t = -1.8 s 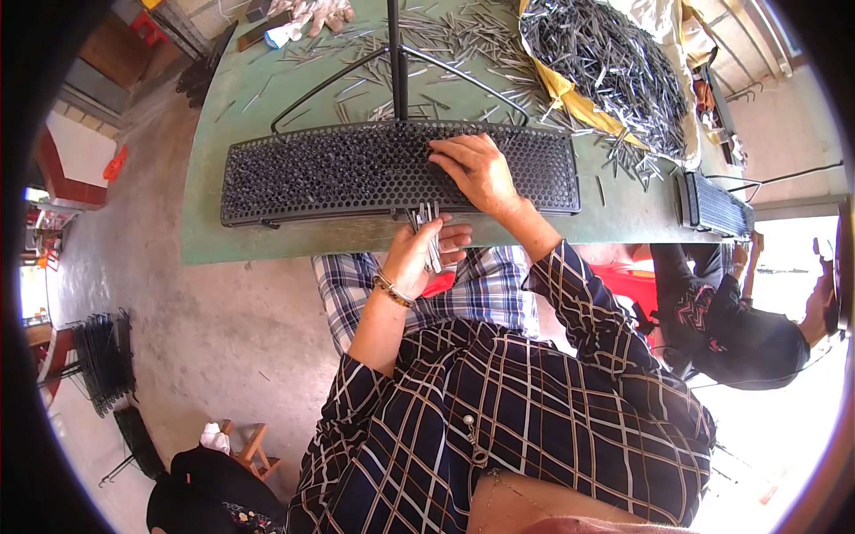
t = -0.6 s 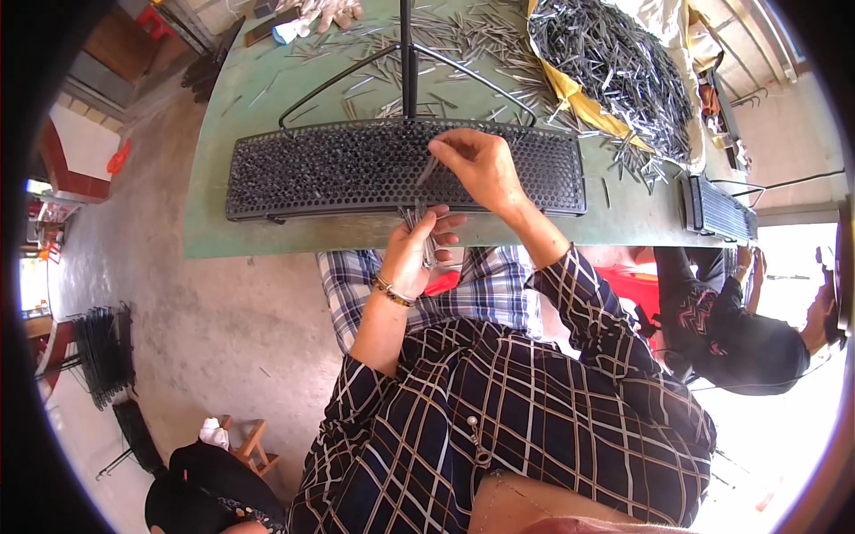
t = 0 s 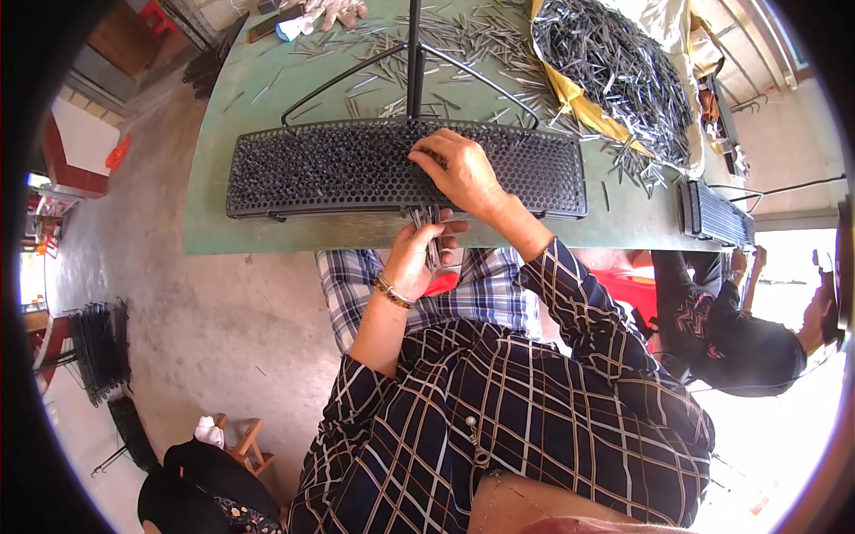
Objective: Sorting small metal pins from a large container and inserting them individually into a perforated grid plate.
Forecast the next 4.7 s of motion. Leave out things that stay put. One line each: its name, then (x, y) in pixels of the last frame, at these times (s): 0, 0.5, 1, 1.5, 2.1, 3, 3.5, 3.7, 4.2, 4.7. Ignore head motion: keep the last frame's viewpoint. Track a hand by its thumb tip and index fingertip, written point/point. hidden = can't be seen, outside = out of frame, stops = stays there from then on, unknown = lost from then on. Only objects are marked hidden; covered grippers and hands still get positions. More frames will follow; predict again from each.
single metal pin: hidden hidden hidden hidden hidden hidden (432, 188) (415, 161) hidden hidden
right hand: (418, 158)/(420, 150) (421, 164)/(417, 155) (420, 172)/(417, 158) (443, 175)/(442, 165) (456, 145)/(455, 147) (446, 167)/(445, 157) (435, 172)/(433, 170) (421, 152)/(423, 142) (414, 158)/(414, 142) (413, 178)/(406, 164)

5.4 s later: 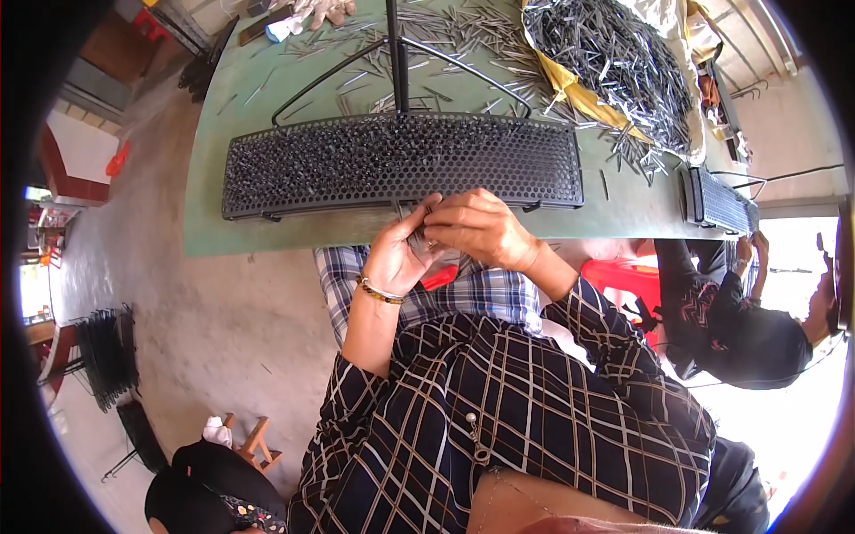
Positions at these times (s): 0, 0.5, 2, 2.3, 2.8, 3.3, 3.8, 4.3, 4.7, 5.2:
small bundle of metal pins: (418, 236) (431, 226) (434, 231) (435, 224) (442, 226) (443, 226) (440, 231) (436, 229) (443, 233) (441, 237)
left hand: (413, 209)/(435, 198) (443, 214)/(456, 204) (449, 221)/(459, 214) (450, 218)/(454, 208) (449, 208)/(462, 212) (451, 210)/(464, 220) (451, 221)/(462, 215) (446, 215)/(460, 208) (454, 212)/(470, 211) (447, 225)/(465, 217)
right hand: (450, 244)/(435, 232) (465, 143)/(467, 133) (458, 158)/(457, 143) (455, 156)/(453, 141) (452, 151)/(449, 141) (450, 142)/(455, 135) (458, 146)/(455, 137) (452, 162)/(451, 151) (460, 153)/(461, 146) (453, 149)/(451, 137)

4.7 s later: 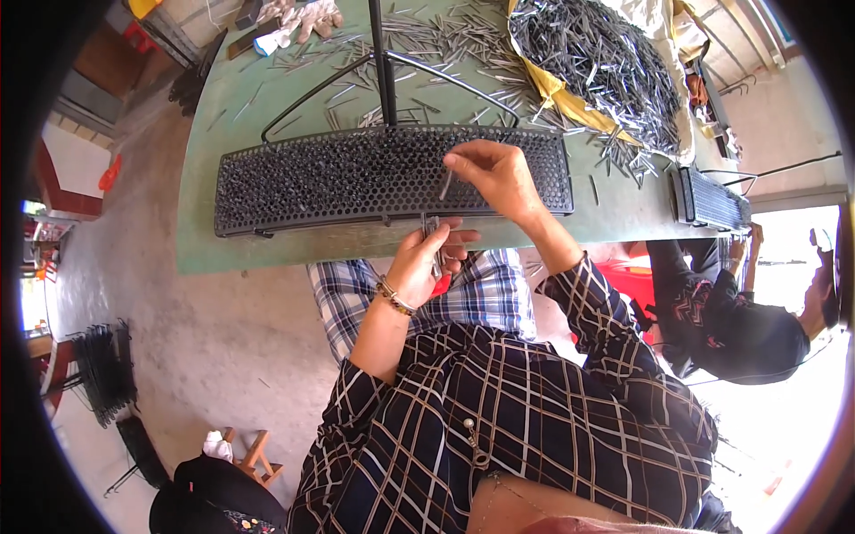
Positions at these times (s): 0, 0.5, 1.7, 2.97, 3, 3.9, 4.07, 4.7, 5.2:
small bundle of metal pins: (434, 246) (432, 250) (452, 247) (450, 239) (451, 238) (454, 246) (454, 246) (452, 244) (450, 238)
left hand: (445, 224)/(461, 222) (438, 238)/(456, 229) (460, 235)/(482, 230) (450, 225)/(462, 213) (452, 225)/(464, 213) (459, 224)/(471, 220) (461, 228)/(472, 221) (460, 240)/(468, 221) (457, 234)/(469, 219)
right hand: (449, 166)/(449, 158) (441, 162)/(439, 149) (466, 144)/(468, 136) (478, 158)/(475, 147) (477, 159)/(474, 148) (475, 158)/(474, 154) (467, 149)/(470, 139) (457, 165)/(457, 156) (456, 161)/(459, 154)

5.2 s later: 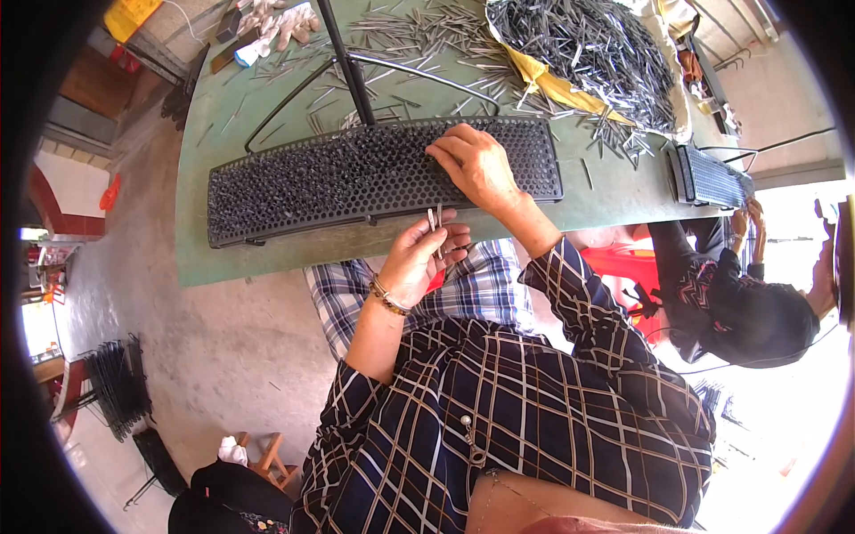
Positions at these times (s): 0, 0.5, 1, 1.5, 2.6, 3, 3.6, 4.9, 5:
right hand: (436, 156)/(438, 148) (442, 154)/(447, 150) (440, 156)/(443, 151) (438, 155)/(446, 153) (458, 150)/(460, 142) (452, 156)/(453, 145) (451, 158)/(451, 148) (442, 184)/(444, 173) (439, 205)/(440, 196)

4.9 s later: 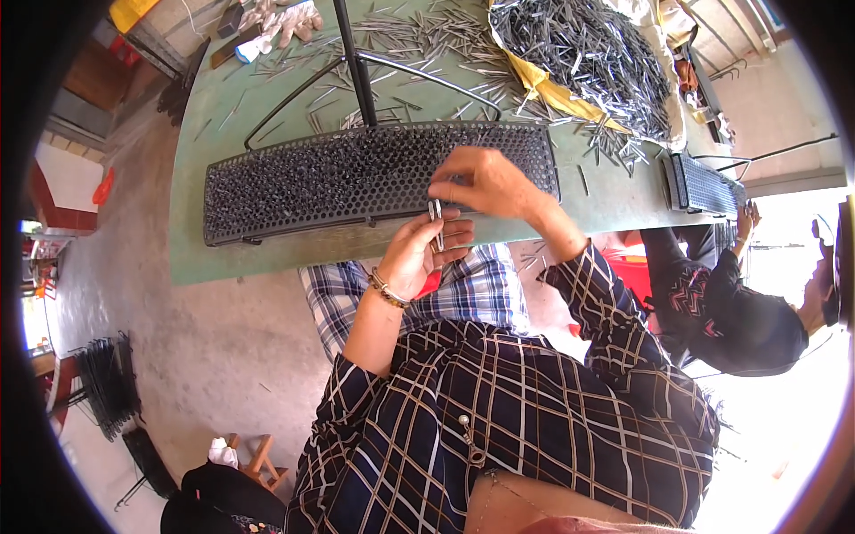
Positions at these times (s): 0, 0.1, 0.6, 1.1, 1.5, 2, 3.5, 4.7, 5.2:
left hand: (440, 219)/(457, 216) (443, 220)/(461, 217) (464, 232)/(476, 224) (464, 241)/(474, 232) (467, 242)/(476, 234) (488, 161)/(495, 157) (502, 41)/(507, 49) (505, 42)/(506, 48) (543, 36)/(521, 45)
right hand: (443, 188)/(444, 177) (439, 209)/(440, 200) (476, 135)/(476, 127) (467, 140)/(467, 133) (456, 159)/(456, 145) (546, 134)/(545, 130) (527, 49)/(535, 49) (527, 52)/(537, 51) (531, 52)/(546, 52)

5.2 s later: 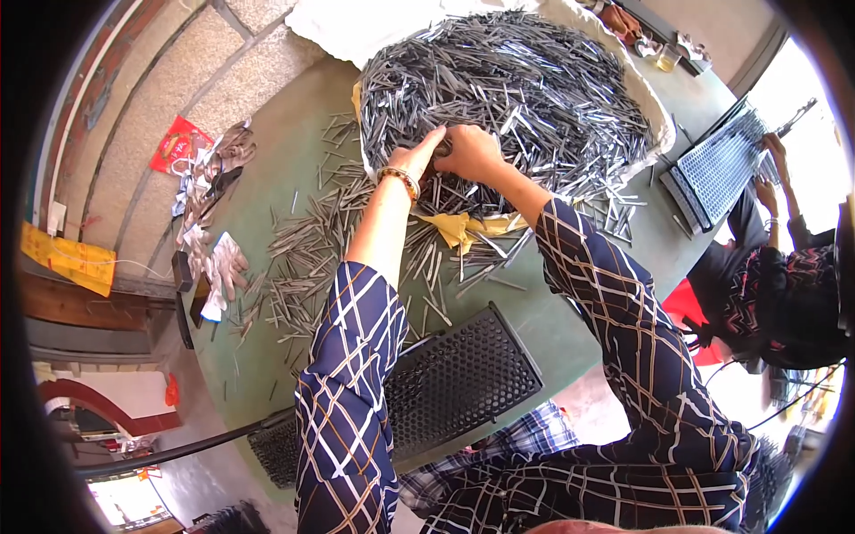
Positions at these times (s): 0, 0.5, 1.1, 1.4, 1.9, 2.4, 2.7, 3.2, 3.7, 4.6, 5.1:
large handful of metal pins: hidden hidden (387, 152) (381, 175) (389, 181) (392, 174) (412, 165) (407, 180) (398, 195) (319, 251) (416, 386)
left hand: (439, 131)/(427, 153) (421, 140)/(410, 157) (374, 132)/(380, 136) (364, 153)/(372, 156) (384, 158)/(391, 158) (387, 149)/(394, 147) (400, 135)/(425, 133) (412, 151)/(426, 158) (395, 162)/(398, 161) (325, 221)/(334, 219) (424, 382)/(424, 369)
right hand: (438, 166)/(455, 148) (435, 181)/(438, 127) (445, 195)/(439, 160) (438, 199)/(426, 172) (434, 185)/(430, 169) (430, 140)/(435, 129) (406, 138)/(417, 126) (394, 121)/(407, 150) (419, 125)/(392, 152) (401, 185)/(385, 191) (458, 349)/(424, 353)

